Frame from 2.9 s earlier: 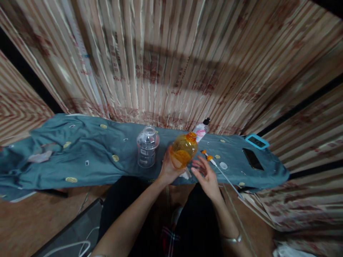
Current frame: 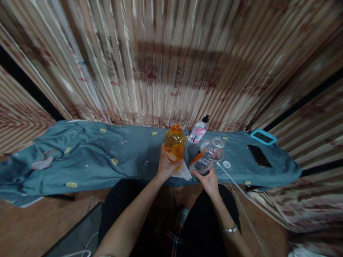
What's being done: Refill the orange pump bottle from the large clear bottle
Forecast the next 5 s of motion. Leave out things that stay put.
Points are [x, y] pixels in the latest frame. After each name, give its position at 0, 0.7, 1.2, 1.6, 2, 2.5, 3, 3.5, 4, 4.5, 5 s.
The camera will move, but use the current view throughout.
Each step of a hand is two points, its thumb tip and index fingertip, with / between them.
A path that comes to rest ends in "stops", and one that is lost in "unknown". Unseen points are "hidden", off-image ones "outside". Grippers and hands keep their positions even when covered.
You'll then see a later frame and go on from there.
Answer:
orange translucent bottle: [175, 146] [177, 151] [177, 151] [178, 152] [178, 153] [178, 155] [178, 155] [178, 155] [178, 155] [178, 155] [179, 150]
large clear plastic bottle: [207, 158] [208, 159] [215, 169] [218, 178] [218, 183] [207, 219] [202, 216] [210, 207] [202, 204] [224, 197] [224, 183]
left hand: [182, 160]/[167, 142] [182, 167]/[165, 145] [182, 167]/[164, 144] [183, 169]/[164, 145] [181, 170]/[161, 145] [183, 192]/[191, 164] [211, 234]/[195, 160] [217, 247]/[201, 164] [211, 220]/[203, 183] [204, 197]/[192, 159] [187, 166]/[166, 138]
right hand: [198, 166]/[202, 165] [198, 167]/[202, 166] [199, 183]/[202, 178] [198, 195]/[203, 186] [197, 203]/[203, 191] outside/[192, 221] unknown

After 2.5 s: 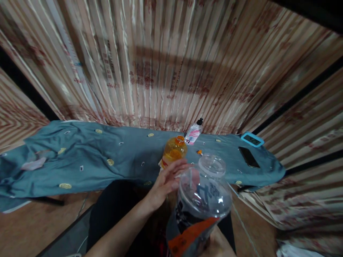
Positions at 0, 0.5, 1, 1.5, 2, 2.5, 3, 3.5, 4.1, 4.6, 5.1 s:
large clear plastic bottle: [199, 211] [194, 203] [200, 196] [195, 195] [213, 190] [214, 179] [211, 173] [213, 174] [217, 176] [223, 182] [227, 183]
left hand: [178, 185]/[185, 162] [202, 217]/[189, 157] [206, 228]/[194, 161] [202, 209]/[196, 179] [196, 190]/[187, 158] [182, 166]/[162, 139] [181, 164]/[166, 142] [181, 164]/[167, 142] stops

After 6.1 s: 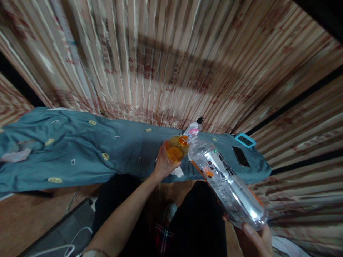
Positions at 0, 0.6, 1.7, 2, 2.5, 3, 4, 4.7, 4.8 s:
right hand: [243, 217]/[241, 198] [244, 216]/[245, 195] [241, 214]/[244, 192] [242, 214]/[244, 193] [242, 212]/[244, 191] [241, 211]/[244, 191] [241, 211]/[244, 191] [239, 209]/[244, 190] [239, 209]/[244, 190]

